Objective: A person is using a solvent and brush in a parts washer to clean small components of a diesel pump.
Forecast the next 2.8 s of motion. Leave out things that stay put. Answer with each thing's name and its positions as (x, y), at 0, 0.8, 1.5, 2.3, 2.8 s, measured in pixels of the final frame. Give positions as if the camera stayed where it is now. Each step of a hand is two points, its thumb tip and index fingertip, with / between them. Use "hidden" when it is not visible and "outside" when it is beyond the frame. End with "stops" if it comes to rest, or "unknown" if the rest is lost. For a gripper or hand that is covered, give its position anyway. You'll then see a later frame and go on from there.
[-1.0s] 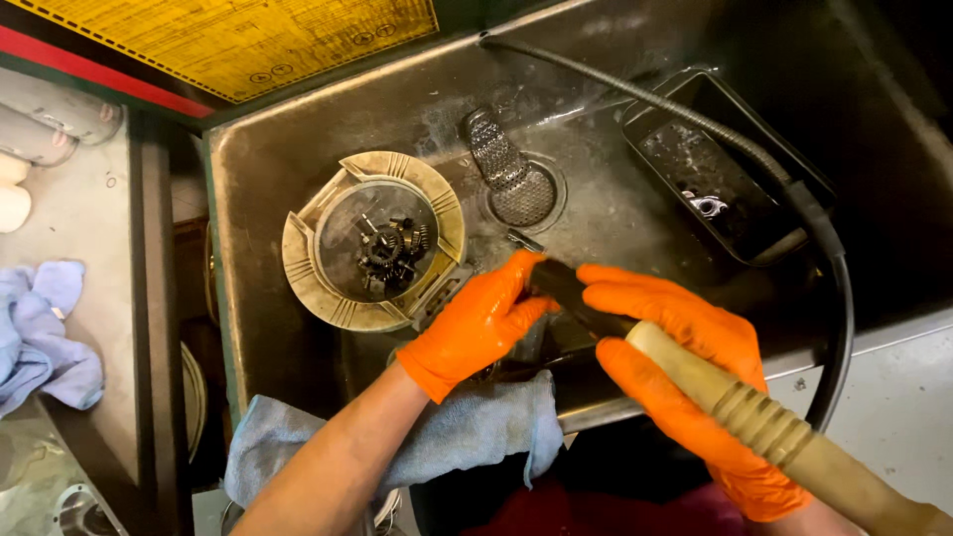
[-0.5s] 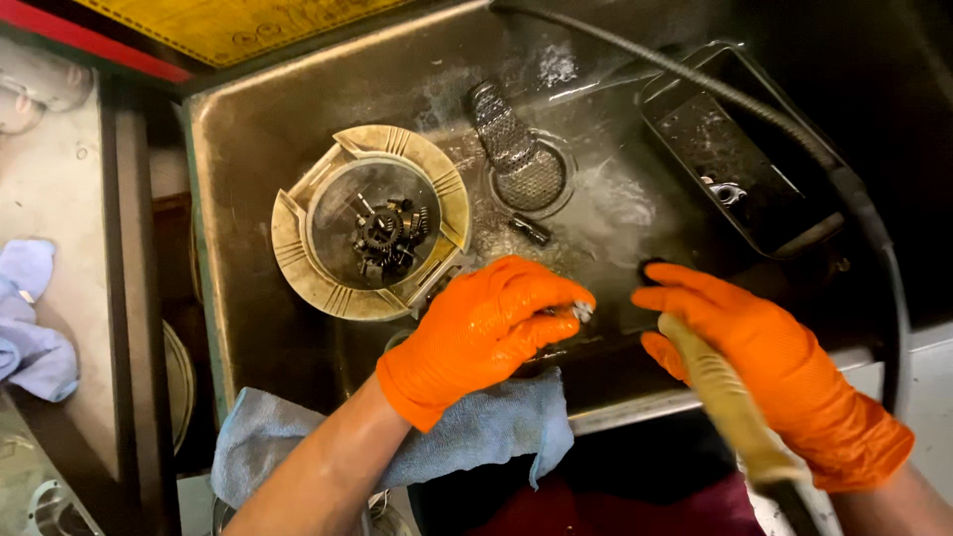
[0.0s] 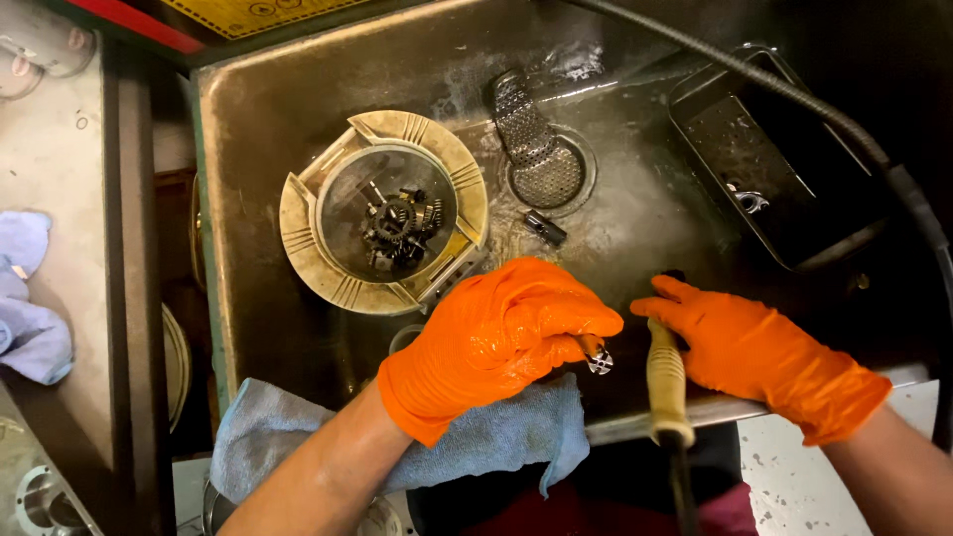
cream-handled parts washer brush with hose: (666, 365) (620, 324) stops
small grooved steel shaft: (594, 354) (583, 331) (599, 302) (593, 270) (514, 225)
left hand: (588, 335)/(609, 317) (585, 350)/(591, 315) (571, 309)/(583, 267) (575, 280)/(589, 257) (491, 194)/(494, 191)
right hand: (694, 356)/(634, 306) (610, 346)/(598, 286) (639, 327)/(641, 278) (641, 287)/(627, 261) (732, 206)/(730, 185)

